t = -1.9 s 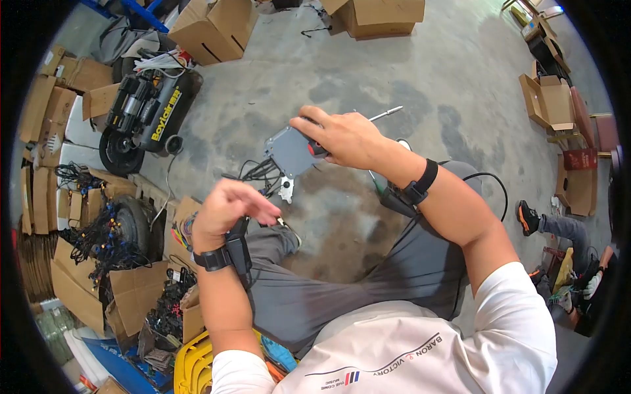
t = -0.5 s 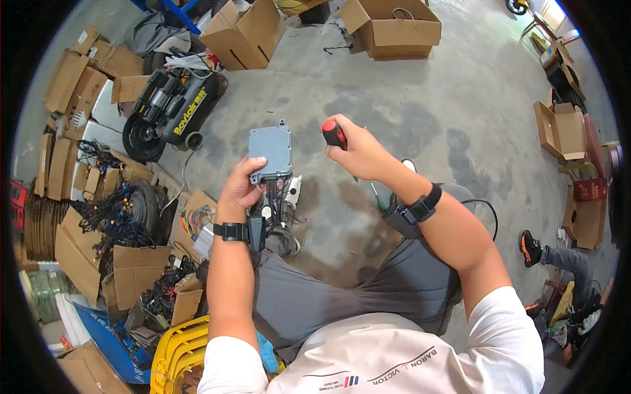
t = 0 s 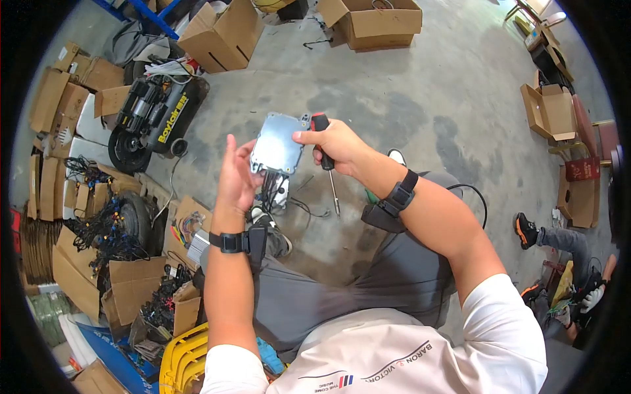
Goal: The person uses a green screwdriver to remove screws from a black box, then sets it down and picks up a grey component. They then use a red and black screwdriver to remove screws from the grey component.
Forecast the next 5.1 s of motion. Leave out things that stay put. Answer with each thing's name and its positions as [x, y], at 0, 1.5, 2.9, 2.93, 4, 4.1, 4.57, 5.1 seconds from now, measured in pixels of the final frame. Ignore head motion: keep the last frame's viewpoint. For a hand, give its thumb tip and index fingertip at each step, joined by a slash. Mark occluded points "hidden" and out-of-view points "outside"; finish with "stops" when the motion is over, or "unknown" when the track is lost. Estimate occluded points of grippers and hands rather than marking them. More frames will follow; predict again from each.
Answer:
grey and black electronic box with cables: [279, 144] [239, 135] [252, 143] [252, 144] [254, 162] [254, 162] [248, 164] [248, 157]
red and black screwdriver: [327, 163] [310, 112] [290, 130] [290, 130] [288, 150] [290, 152] [289, 163] [286, 152]
left hand: [230, 136]/[258, 140] [217, 142]/[227, 129] [231, 141]/[242, 134] [231, 140]/[242, 135] [242, 150]/[251, 154] [243, 150]/[251, 153] [242, 153]/[244, 154] [238, 147]/[244, 150]
right hand: [295, 136]/[304, 135] [322, 94]/[324, 88] [303, 117]/[304, 107] [303, 117]/[304, 107] [305, 146]/[304, 133] [307, 148]/[308, 138] [308, 169]/[308, 156] [298, 135]/[304, 131]

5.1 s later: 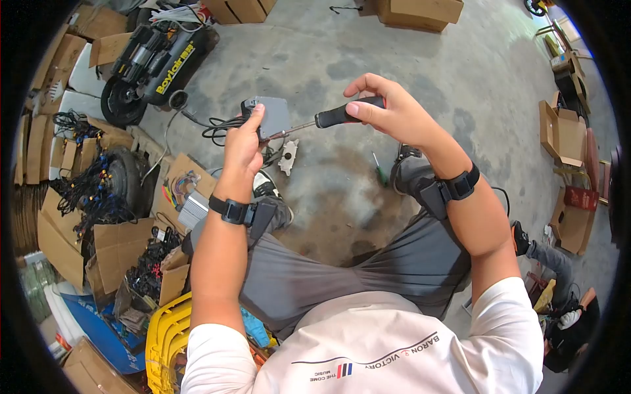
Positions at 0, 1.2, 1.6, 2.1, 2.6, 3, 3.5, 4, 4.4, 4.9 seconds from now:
right hand: [349, 103]/[349, 99] [338, 111]/[362, 124] [336, 128]/[351, 108] [341, 107]/[360, 109] [340, 102]/[362, 115] [336, 120]/[348, 103] [339, 98]/[363, 117] [343, 109]/[348, 92] [347, 94]/[343, 77] [346, 98]/[345, 80]

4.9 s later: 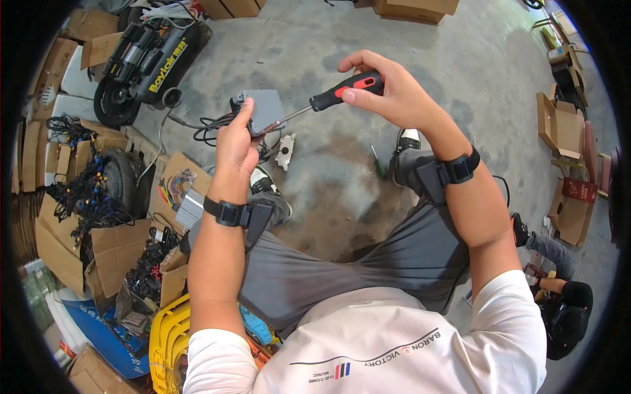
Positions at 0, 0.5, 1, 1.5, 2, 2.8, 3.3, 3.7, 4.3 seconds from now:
grey and black electronic box with cables: [259, 111] [258, 111] [258, 111] [258, 110] [270, 110] [271, 107] [259, 106] stops
red and black screwdriver: [320, 101] [322, 105] [320, 104] [321, 101] [336, 103] [337, 101] [329, 104] [331, 104] [331, 98]
left hand: [248, 98]/[255, 100] [248, 99]/[254, 101] [248, 98]/[255, 100] [249, 97]/[256, 99] [261, 96]/[268, 100] [260, 95]/[267, 96] [249, 93]/[256, 95] stops
right hand: [346, 90]/[345, 71] [346, 98]/[344, 77] [346, 94]/[344, 70] [350, 94]/[341, 66] [358, 90]/[355, 69] [364, 89]/[358, 70] [359, 98]/[354, 76] [356, 87]/[354, 79] [358, 86]/[353, 67]

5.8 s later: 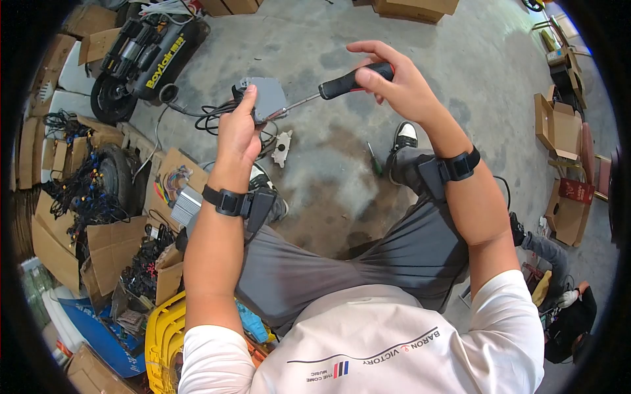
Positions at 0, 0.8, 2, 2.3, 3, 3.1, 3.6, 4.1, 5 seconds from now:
grey and black electronic box with cables: [262, 99] [260, 98] [269, 93] [300, 89] [311, 86] [306, 83] [276, 70] [270, 85] [268, 94]
red and black screwdriver: [328, 90] [331, 93] [346, 88] [350, 97] [349, 105] [349, 104] [350, 102] [349, 92] [344, 81]
left hand: [251, 85]/[259, 88] [250, 85]/[259, 88] [272, 85]/[264, 75] [309, 108]/[292, 69] [309, 117]/[308, 73] [309, 115]/[305, 73] [292, 93]/[262, 57] [244, 78]/[256, 72] [259, 92]/[261, 86]
right hand: [356, 81]/[350, 50] [356, 76]/[354, 57] [370, 66]/[369, 65] [366, 76]/[368, 75] [362, 85]/[366, 84] [362, 85]/[367, 84] [362, 83]/[367, 82] [361, 76]/[367, 74] [372, 59]/[370, 63]

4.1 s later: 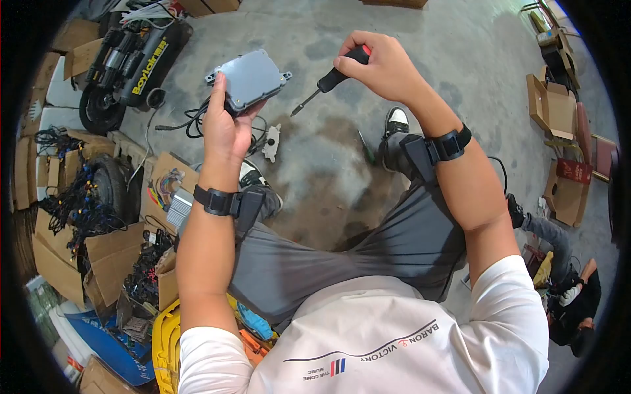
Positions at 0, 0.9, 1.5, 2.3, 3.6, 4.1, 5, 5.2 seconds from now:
grey and black electronic box with cables: [249, 81] [249, 90] [249, 90] [235, 86] [222, 96] [224, 95] stops
red and black screwdriver: [330, 81] [324, 70] [322, 69] [313, 76] [295, 101] [296, 109] [304, 103] [305, 97]
left hand: [222, 76]/[235, 69] [239, 89]/[242, 82] [240, 89]/[242, 83] [234, 88]/[229, 81] [220, 94]/[219, 92] [224, 93]/[221, 90] [227, 91]/[228, 93] [219, 88]/[223, 88]
right hand: [341, 63]/[349, 61] [350, 44]/[350, 49] [349, 47]/[349, 51] [341, 44]/[351, 83] [323, 108]/[321, 94] [316, 111]/[316, 116] [327, 89]/[322, 104] [330, 80]/[324, 96]

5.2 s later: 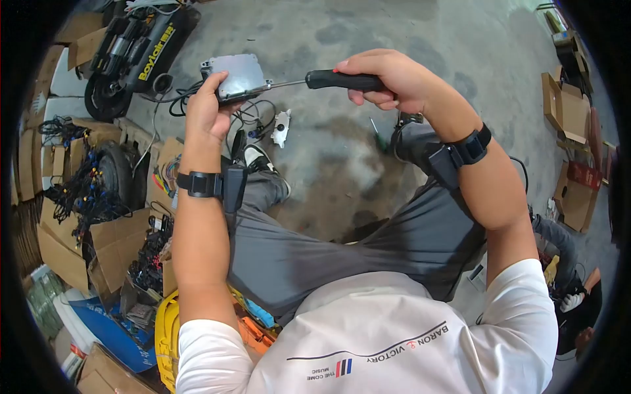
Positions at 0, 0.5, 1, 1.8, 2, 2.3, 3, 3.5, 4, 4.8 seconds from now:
grey and black electronic box with cables: [236, 77] [238, 75] [243, 73] [243, 77] [244, 79] [248, 80] [252, 85] [240, 86] [229, 80] [227, 82]
red and black screwdriver: [315, 80] [325, 73] [330, 74] [319, 90] [319, 87] [319, 89] [315, 100] [305, 105] [294, 107] [293, 107]
left hand: [224, 71]/[229, 71] [221, 70]/[229, 67] [226, 68]/[234, 65] [233, 70]/[236, 69] [236, 71]/[239, 71] [241, 73]/[243, 75] [249, 79]/[250, 83] [241, 80]/[239, 82] [232, 73]/[230, 77] [229, 74]/[227, 76]
right hand: [343, 62]/[336, 79] [354, 58]/[344, 72] [361, 64]/[349, 76] [343, 90]/[336, 87] [346, 88]/[340, 87] [344, 89]/[336, 85] [337, 92]/[336, 104] [327, 110]/[324, 106] [323, 116]/[311, 100] [327, 117]/[299, 95]

